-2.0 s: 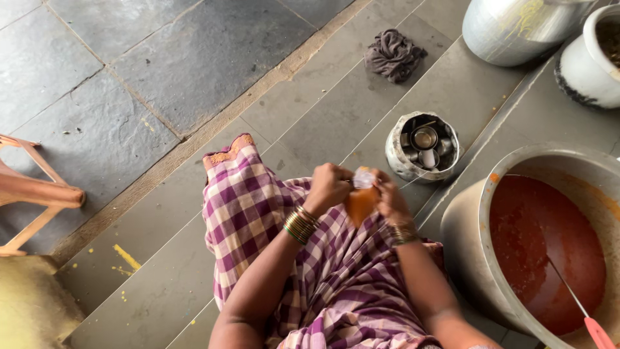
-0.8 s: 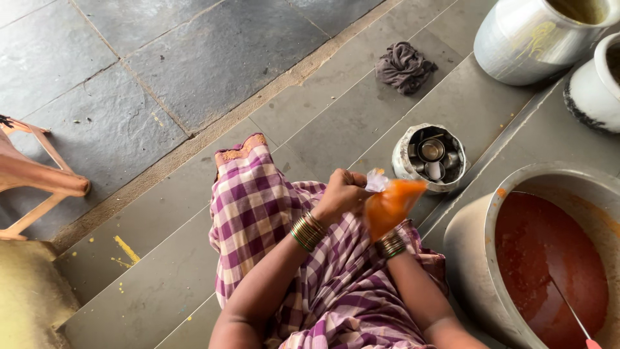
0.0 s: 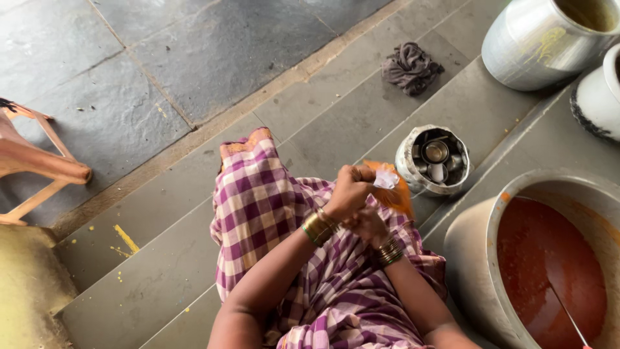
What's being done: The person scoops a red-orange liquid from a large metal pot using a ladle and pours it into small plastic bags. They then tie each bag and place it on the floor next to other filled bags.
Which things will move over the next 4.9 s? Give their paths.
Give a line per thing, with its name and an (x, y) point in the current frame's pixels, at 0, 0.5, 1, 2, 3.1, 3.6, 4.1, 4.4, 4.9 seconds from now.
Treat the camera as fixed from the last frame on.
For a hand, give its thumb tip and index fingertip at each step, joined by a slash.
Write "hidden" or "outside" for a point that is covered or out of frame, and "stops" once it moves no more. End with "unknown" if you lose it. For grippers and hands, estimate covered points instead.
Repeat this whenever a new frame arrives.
small plastic bag of orange sauce: (389, 190) (398, 205) (375, 200) (375, 207) (390, 182) (482, 326) outside outside outside
left hand: (378, 186)/(382, 183) (382, 192)/(376, 193) (366, 190)/(371, 185) (362, 206)/(364, 203) (383, 176)/(387, 174) (443, 311)/(459, 314) (413, 276)/(430, 277) (403, 265)/(417, 264) (400, 261)/(411, 258)
right hand: (348, 209)/(350, 217) (359, 207)/(361, 213) (383, 191)/(383, 202) (383, 199)/(385, 197) (425, 205)/(460, 188) (467, 323)/(472, 316) outside outside outside

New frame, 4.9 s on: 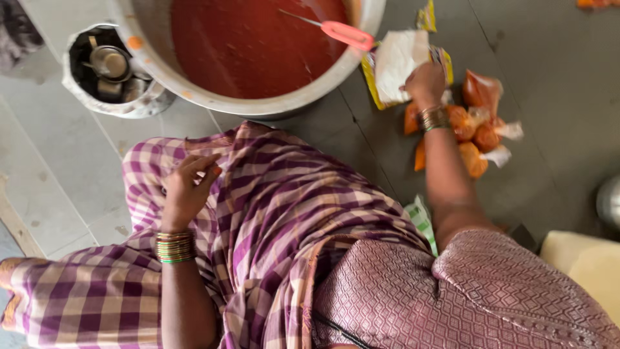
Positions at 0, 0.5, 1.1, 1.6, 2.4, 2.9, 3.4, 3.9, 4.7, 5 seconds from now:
small clear plastic bag: hidden hidden (212, 134) (123, 134) (125, 188) (141, 171) (135, 174) (164, 170) (134, 181) (147, 180)
left hand: (220, 170)/(219, 156) (215, 171)/(213, 158) (226, 167)/(212, 145) (149, 184)/(149, 181) (152, 190)/(120, 190) (153, 190)/(138, 183) (138, 194)/(136, 190) (148, 186)/(146, 185) (129, 200)/(114, 194) (131, 204)/(129, 200)
right hand: (397, 86)/(408, 83) (402, 63)/(406, 64) (226, 139)/(226, 137) (150, 175)/(148, 172) (155, 202)/(157, 187) (136, 185)/(145, 165) (162, 175)/(141, 149) (166, 151)/(164, 133) (153, 161)/(152, 147) (153, 150)/(139, 130)

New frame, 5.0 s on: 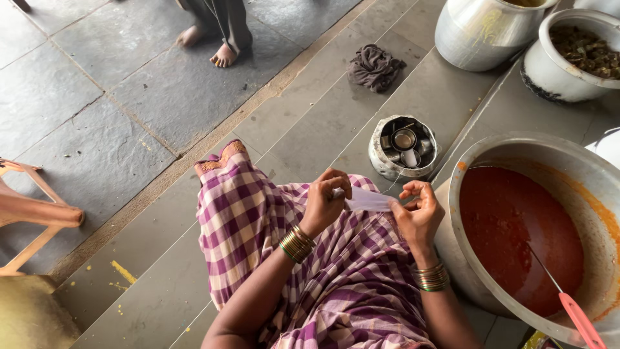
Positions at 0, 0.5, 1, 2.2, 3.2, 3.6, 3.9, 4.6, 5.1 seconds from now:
small clear plastic bag: (366, 201) (367, 187) (444, 183) (379, 160) (378, 166) (381, 171) (391, 178) (395, 173) (387, 173)
steel ladle with pink handle: (545, 269) (545, 269) (545, 269) (581, 253) (529, 251) (528, 246) (540, 247) (556, 239) (582, 233)
left hand: (341, 194)/(349, 194) (338, 179)/(355, 171) (365, 179)/(396, 179) (362, 156)/(370, 144) (366, 159)/(370, 150) (369, 162)/(373, 155) (377, 167)/(382, 160) (382, 166)/(384, 158) (374, 166)/(376, 158)
right hand: (390, 198)/(405, 187) (403, 216)/(421, 190) (544, 260)/(572, 262) (577, 304)/(575, 300) (516, 286)/(517, 276) (526, 291)/(524, 281) (529, 290)/(534, 281) (543, 286)/(555, 276) (563, 279)/(562, 284)

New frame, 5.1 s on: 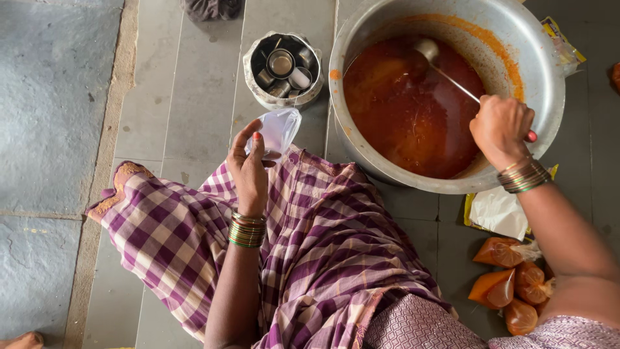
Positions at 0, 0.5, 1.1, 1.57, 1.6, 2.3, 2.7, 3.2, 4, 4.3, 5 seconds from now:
small clear plastic bag: (276, 132) (274, 131) (275, 134) (282, 129) (282, 129) (314, 93) (385, 78) (402, 94) (394, 87) (393, 86) (384, 89)
steel ladle with pink handle: (457, 85) (426, 88) (417, 110) (424, 109) (424, 109) (446, 116) (508, 120) (524, 109) (496, 115) (487, 120) (460, 127)
left hand: (258, 135)/(258, 124) (254, 135)/(257, 124) (249, 135)/(256, 124) (256, 133)/(262, 121) (256, 133)/(262, 120) (319, 118)/(296, 82) (387, 99)/(373, 58) (407, 116)/(386, 78) (406, 103)/(379, 68) (403, 102)/(377, 67) (392, 107)/(369, 67)
right hand: (482, 115)/(483, 120) (442, 107)/(447, 111) (446, 123)/(443, 119) (449, 130)/(453, 121) (451, 130)/(454, 121) (488, 149)/(490, 137) (573, 166)/(571, 150) (585, 161)/(594, 141) (564, 169)/(551, 155) (554, 186)/(544, 171) (488, 157)/(485, 160)

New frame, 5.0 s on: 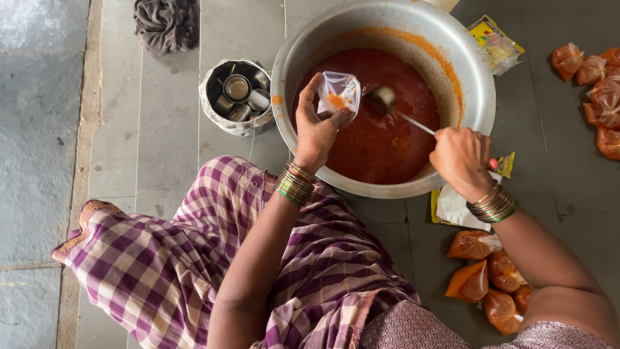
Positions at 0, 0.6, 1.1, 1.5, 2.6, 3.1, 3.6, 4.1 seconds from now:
small clear plastic bag: (338, 95) (342, 99) (344, 99) (349, 101) (324, 90) (224, 117) (180, 142) (183, 150)
steel ladle with pink handle: (417, 123) (449, 110) (444, 104) (446, 107) (428, 132) (435, 127) (424, 120) (424, 120)
left hand: (348, 111)/(322, 75) (349, 115)/(324, 80) (353, 115)/(327, 83) (356, 115)/(331, 82) (322, 110)/(300, 58) (225, 134)/(196, 90) (184, 157)/(152, 125) (180, 165)/(153, 132)
right hand: (448, 148)/(446, 151) (496, 146)/(496, 136) (501, 137)/(504, 129) (513, 147)/(508, 142) (445, 156)/(452, 153) (452, 145)/(461, 135) (245, 136)/(241, 114) (187, 129)/(188, 124)

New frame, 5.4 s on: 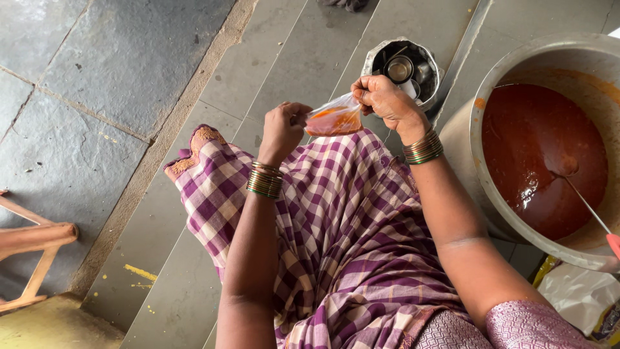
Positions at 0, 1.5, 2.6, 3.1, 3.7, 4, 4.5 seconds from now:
small clear plastic bag: (334, 117) (332, 116) (339, 122) (352, 118) (340, 113) (342, 118) (343, 119)
left hand: (300, 121)/(309, 110) (327, 104)/(331, 99) (343, 114)/(350, 98) (350, 114)/(356, 114) (340, 113)/(332, 122) (337, 115)/(337, 123) (339, 117)/(335, 125)
right hand: (352, 93)/(352, 98) (340, 99)/(338, 96) (347, 104)/(343, 101) (357, 104)/(354, 95) (368, 146)/(374, 150) (387, 128)/(383, 130) (371, 145)/(374, 146)

